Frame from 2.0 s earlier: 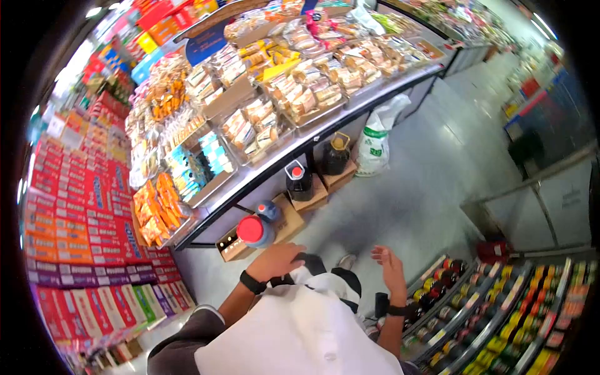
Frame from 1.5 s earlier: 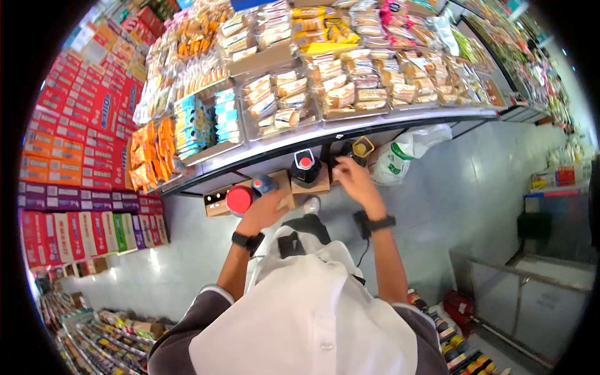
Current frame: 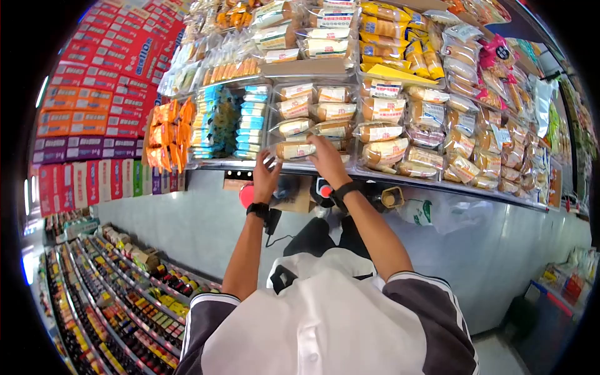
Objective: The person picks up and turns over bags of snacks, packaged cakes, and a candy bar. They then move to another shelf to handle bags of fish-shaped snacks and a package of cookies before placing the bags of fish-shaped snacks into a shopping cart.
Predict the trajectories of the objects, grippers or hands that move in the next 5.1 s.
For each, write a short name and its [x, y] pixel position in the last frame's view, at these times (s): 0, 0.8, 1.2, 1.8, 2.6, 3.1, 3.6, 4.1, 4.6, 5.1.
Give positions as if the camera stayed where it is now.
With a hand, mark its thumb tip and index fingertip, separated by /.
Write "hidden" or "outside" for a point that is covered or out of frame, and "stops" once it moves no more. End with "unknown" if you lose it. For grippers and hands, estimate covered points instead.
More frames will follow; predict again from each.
wrapped cake with orange-and-white label: [385, 152] [385, 152] [382, 150] [406, 165] [331, 177] [337, 160] [332, 144] [329, 146] [333, 149] [330, 154]
wrapped cake with red-lettered label: [380, 132] [380, 132] [380, 132] [380, 132] [380, 132] [380, 132] [380, 132] [380, 132] [380, 132] [373, 142]
left hand: [281, 162]/[268, 149] [298, 159]/[297, 146] [363, 166]/[362, 149] [386, 155]/[383, 153] [332, 187]/[350, 181] [318, 157]/[310, 150] [316, 152]/[310, 144] [309, 152]/[305, 144] [320, 157]/[321, 145] [328, 176]/[323, 160]
right hand: [309, 157]/[310, 143] [370, 169]/[378, 150] [386, 159]/[403, 132] [428, 179]/[442, 159] [353, 240]/[356, 207] [353, 164]/[362, 148] [346, 149]/[352, 139] [348, 149]/[350, 143] [343, 156]/[350, 152] [381, 151]/[376, 135]

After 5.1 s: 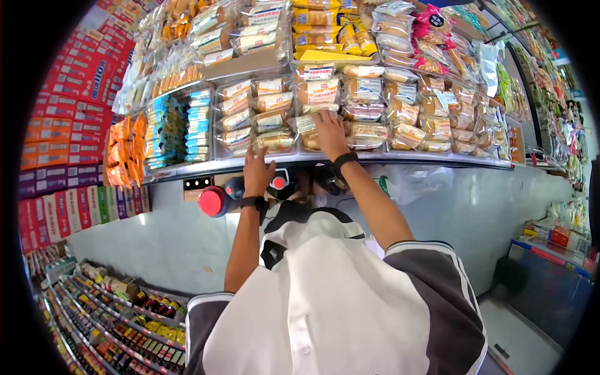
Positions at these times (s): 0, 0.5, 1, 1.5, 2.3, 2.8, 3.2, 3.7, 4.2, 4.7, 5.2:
wrapped cake with red-lettered label: [311, 123] [330, 139] [325, 118] [322, 115] [276, 146] hidden hidden hidden hidden hidden hidden
clear-wrapped snack bar with purple label: [364, 112] [364, 112] [364, 112] [363, 108] [313, 207] [177, 268] [137, 258] [90, 196] [94, 125] [122, 76] [164, 39]
left hand: [273, 163]/[265, 148] [319, 150]/[313, 136] [325, 135]/[306, 108] [327, 134]/[330, 118] [273, 168]/[290, 178] [151, 285]/[145, 276] [113, 275]/[109, 277] [71, 215]/[69, 204] [69, 126]/[73, 120] [103, 65]/[108, 59] [121, 45]/[128, 39]
right hand: [320, 130]/[313, 114] [342, 133]/[333, 129] [331, 124]/[334, 108] [361, 116]/[359, 101] [303, 227]/[320, 213] [173, 291]/[171, 280] [126, 278]/[130, 266] [76, 208]/[78, 200] [78, 132]/[84, 125] [100, 80]/[103, 73] [138, 42]/[142, 36]

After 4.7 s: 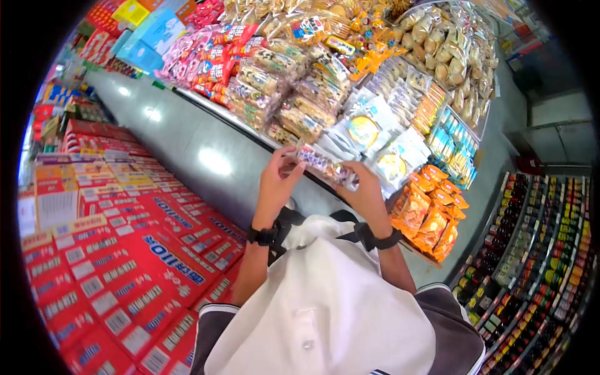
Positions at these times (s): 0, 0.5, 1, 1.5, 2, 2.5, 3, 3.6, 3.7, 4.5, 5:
clear-wrapped snack bar with purple label: [325, 165] [324, 87] [321, 101] [321, 101] [321, 101] [321, 101] [321, 101] [321, 101] hidden hidden hidden
clear-wrapped snack bar with green label: [310, 112] [310, 112] [310, 112] [310, 112] [310, 112] [309, 114] [303, 111] [300, 105] hidden hidden hidden
left hand: [303, 164]/[296, 150] [295, 113]/[292, 100] [314, 97]/[322, 81] [314, 103]/[320, 84] [292, 125]/[292, 107] [294, 132]/[293, 109] [291, 133]/[287, 109] [281, 135]/[283, 125] [284, 138]/[289, 130] [423, 298]/[425, 295] [470, 311]/[470, 308]
right hand: [338, 186]/[344, 165] [333, 93]/[340, 79] [335, 73]/[343, 59] [343, 80]/[348, 65] [342, 76]/[348, 67] [324, 124]/[335, 115] [324, 114]/[327, 127] [327, 131]/[338, 128] [332, 143]/[340, 140] [440, 300]/[442, 298] [460, 310]/[462, 307]

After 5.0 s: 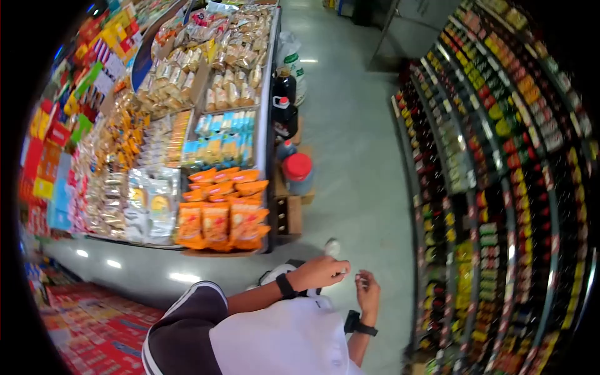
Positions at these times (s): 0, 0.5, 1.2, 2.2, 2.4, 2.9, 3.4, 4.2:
clear-wrapped pale nut snack bar: hidden hidden hidden [265, 30] [265, 30] [256, 42] [284, 33] [377, 101]
left hand: [343, 277]/[343, 273] [429, 110]/[427, 104] [500, 34]/[499, 27] outside outside [266, 42]/[259, 44] [284, 28]/[280, 33] [385, 93]/[381, 103]
right hand: [358, 277]/[361, 272] [480, 115]/[477, 111] [487, 32]/[482, 21] outside outside [262, 37]/[254, 36] [289, 27]/[289, 33] [381, 86]/[365, 95]

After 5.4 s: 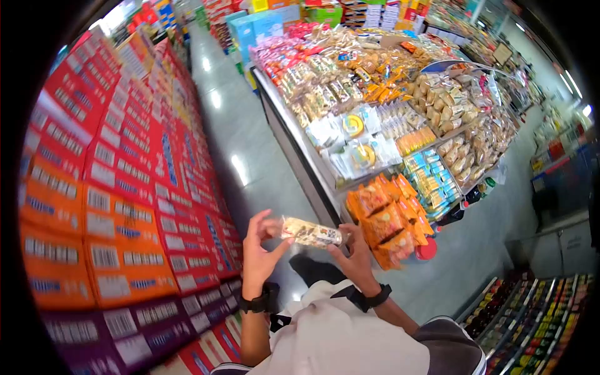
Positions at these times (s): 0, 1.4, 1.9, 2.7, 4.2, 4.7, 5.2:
clear-wrapped pale nut snack bar: [311, 233] [320, 80] hidden hidden hidden hidden hidden
left hand: [291, 239]/[271, 213] [319, 79]/[325, 76] [359, 222]/[352, 223] [480, 321]/[477, 319] [507, 156]/[504, 146] [486, 149]/[483, 133] [483, 147]/[482, 133]
right hand: [329, 248]/[338, 232] [333, 110]/[342, 109] [372, 277]/[366, 275] [458, 347]/[460, 345] [494, 154]/[490, 142] [488, 150]/[486, 140] [489, 148]/[487, 140]

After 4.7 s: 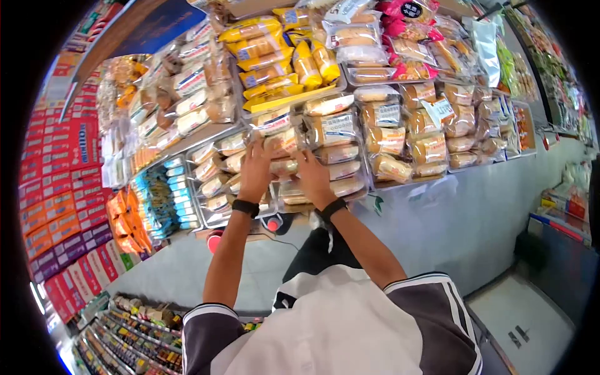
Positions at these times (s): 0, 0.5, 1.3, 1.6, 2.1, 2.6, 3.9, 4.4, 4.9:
wrapped bread with orange-and-white label: [392, 169] [392, 169] [392, 169] [392, 169] [392, 169] [392, 169] [400, 167] [390, 105] [394, 114]
white, blue and orange snack packet: [439, 112] [439, 112] [439, 112] [439, 112] [439, 112] [439, 112] [439, 112] [439, 112] [440, 98]
left hand: [276, 175]/[276, 140] [272, 168]/[270, 141] [274, 189]/[277, 162] [305, 166]/[310, 150] [339, 172]/[342, 158] [333, 274]/[334, 265] [392, 180]/[387, 157] [406, 141]/[398, 119] [400, 189]/[393, 174]
right hand: [293, 176]/[294, 156] [298, 173]/[293, 154] [351, 132]/[344, 109] [341, 141]/[334, 114] [355, 133]/[350, 119] [392, 256]/[400, 240] [421, 177]/[427, 155] [416, 116]/[428, 102] [440, 108]/[448, 98]

